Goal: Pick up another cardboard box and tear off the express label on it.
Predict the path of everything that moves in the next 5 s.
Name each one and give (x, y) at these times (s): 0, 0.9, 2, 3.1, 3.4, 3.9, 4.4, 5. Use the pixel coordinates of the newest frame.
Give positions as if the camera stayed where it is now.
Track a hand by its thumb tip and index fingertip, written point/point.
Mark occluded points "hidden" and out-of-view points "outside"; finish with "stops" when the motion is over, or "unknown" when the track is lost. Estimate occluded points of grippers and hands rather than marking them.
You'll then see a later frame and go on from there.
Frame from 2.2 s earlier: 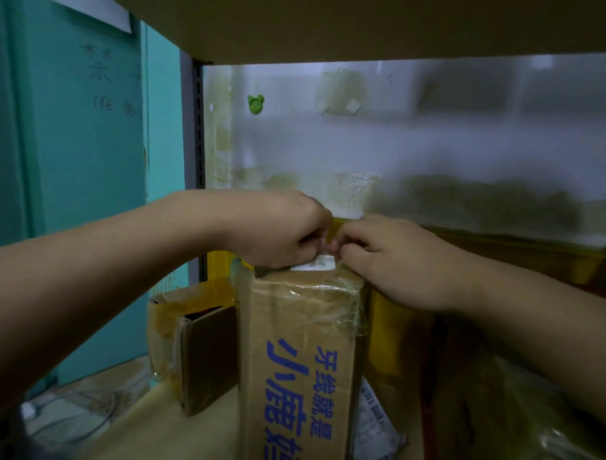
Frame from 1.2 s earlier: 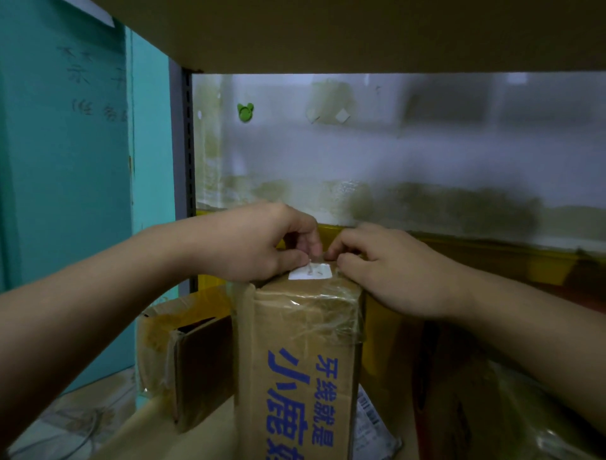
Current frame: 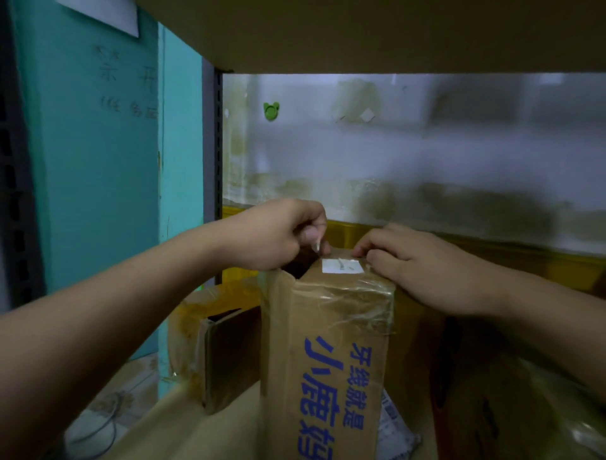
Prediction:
tall cardboard box with blue Chinese lettering: (325, 366) (325, 366) (324, 390) (324, 369) (322, 369) (322, 372) (323, 363) (324, 368)
left hand: (312, 237)/(318, 246) (330, 247)/(317, 250) (319, 227)/(312, 243) (325, 234)/(331, 234) (330, 221)/(320, 237) (315, 236)/(325, 242) (354, 258)/(361, 258) (363, 254)/(352, 254)
right hand: (360, 247)/(344, 254) (360, 245)/(343, 249) (362, 248)/(349, 256) (360, 250)/(344, 255) (358, 246)/(341, 251) (359, 249)/(341, 254) (366, 249)/(353, 214) (368, 251)/(352, 231)

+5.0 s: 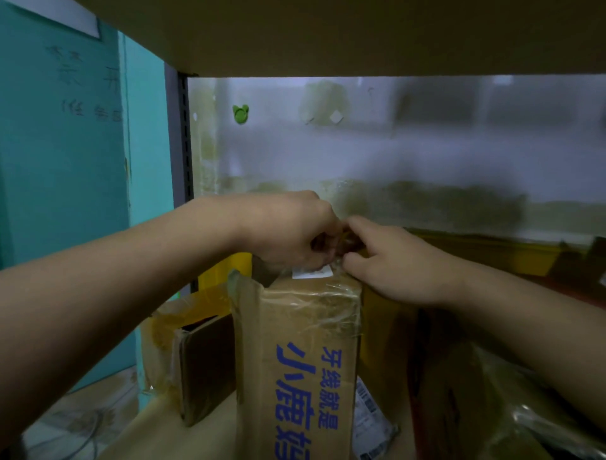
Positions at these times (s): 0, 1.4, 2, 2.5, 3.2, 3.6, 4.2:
left hand: (332, 255)/(322, 256) (330, 258)/(322, 259) (327, 257)/(339, 259) (332, 259)/(331, 258) (325, 252)/(340, 261) (308, 256)/(333, 261) (304, 261)/(336, 262)
right hand: (337, 252)/(321, 233) (338, 254)/(326, 245) (336, 251)/(328, 248) (337, 251)/(340, 260) (336, 252)/(334, 261) (336, 250)/(324, 250) (333, 254)/(312, 256)

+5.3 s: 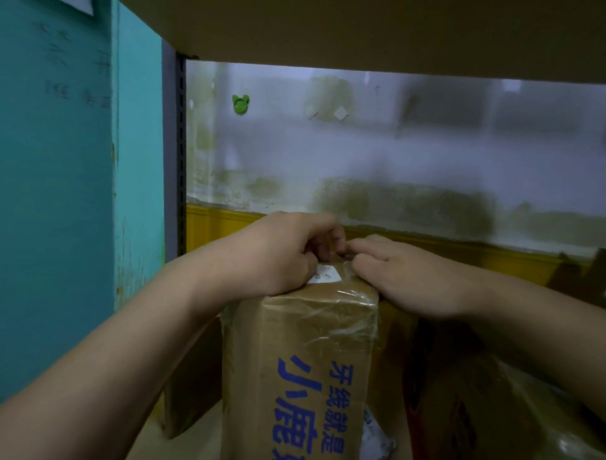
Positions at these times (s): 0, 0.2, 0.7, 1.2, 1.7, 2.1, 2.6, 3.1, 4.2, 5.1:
tall cardboard box with blue Chinese lettering: (298, 376) (299, 377) (300, 381) (297, 376) (309, 370) (333, 378) (340, 385) (343, 386) (353, 390) (354, 392)
left hand: (309, 260)/(342, 260) (310, 261)/(337, 265) (311, 260)/(324, 273) (329, 258)/(347, 265) (340, 287)/(342, 274) (376, 286)/(378, 282) (386, 297)/(393, 286) (393, 295)/(387, 283) (333, 269)/(357, 267) (348, 263)/(337, 267)
right hand: (342, 250)/(319, 252) (343, 251)/(319, 248) (344, 250)/(323, 247) (339, 254)/(321, 251) (351, 248)/(359, 260) (371, 253)/(371, 262) (389, 262)/(386, 264) (381, 208)/(408, 224) (372, 280)/(351, 267) (361, 262)/(347, 259)

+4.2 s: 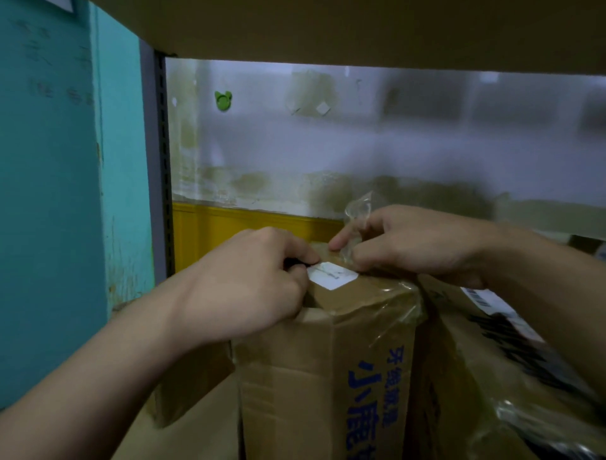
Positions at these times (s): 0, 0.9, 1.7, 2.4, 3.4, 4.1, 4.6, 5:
tall cardboard box with blue Chinese lettering: (327, 375) (330, 377) (327, 375) (326, 376) (331, 379) (317, 369) (316, 365) (320, 360)
left hand: (308, 261)/(332, 259) (324, 255)/(315, 259) (317, 251)/(301, 254) (318, 254)/(308, 267) (402, 372)/(309, 238) (377, 327)/(315, 255) (375, 339)/(315, 263) (366, 331)/(311, 260)
right hand: (345, 271)/(327, 259) (336, 254)/(324, 251) (332, 251)/(320, 246) (330, 247)/(324, 249) (321, 254)/(308, 261) (332, 256)/(310, 260) (323, 255)/(307, 265) (336, 244)/(325, 250)

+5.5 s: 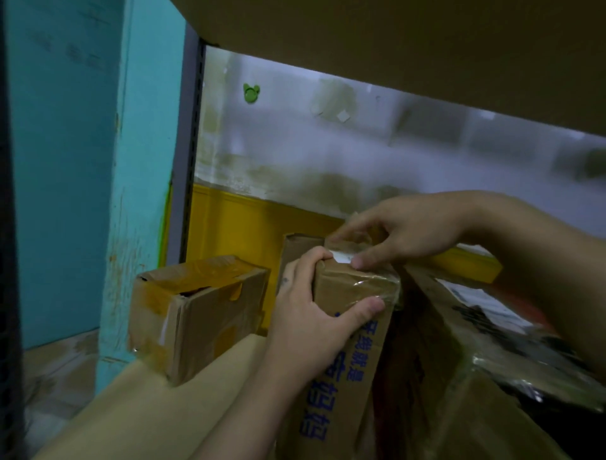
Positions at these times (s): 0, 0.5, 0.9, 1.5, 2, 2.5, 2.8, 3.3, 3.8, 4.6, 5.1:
right hand: (348, 262)/(324, 241) (365, 256)/(348, 255) (358, 246)/(347, 253) (359, 247)/(349, 255) (360, 245)/(351, 255) (360, 249)/(358, 262) (358, 245)/(345, 252) (344, 245)/(353, 249) (349, 246)/(355, 251) (362, 244)/(362, 252) (371, 239)/(347, 247)

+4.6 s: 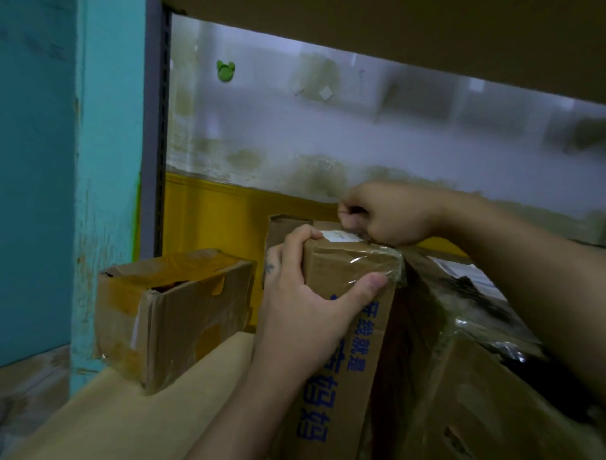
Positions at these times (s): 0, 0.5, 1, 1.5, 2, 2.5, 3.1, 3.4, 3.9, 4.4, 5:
right hand: (352, 221)/(353, 230) (362, 215)/(336, 225) (349, 216)/(333, 223) (343, 224)/(344, 233) (357, 223)/(349, 233) (359, 224)/(353, 234) (354, 219)/(352, 232) (354, 228)/(355, 235) (352, 220)/(351, 226) (358, 227)/(351, 234) (349, 224)/(344, 234)

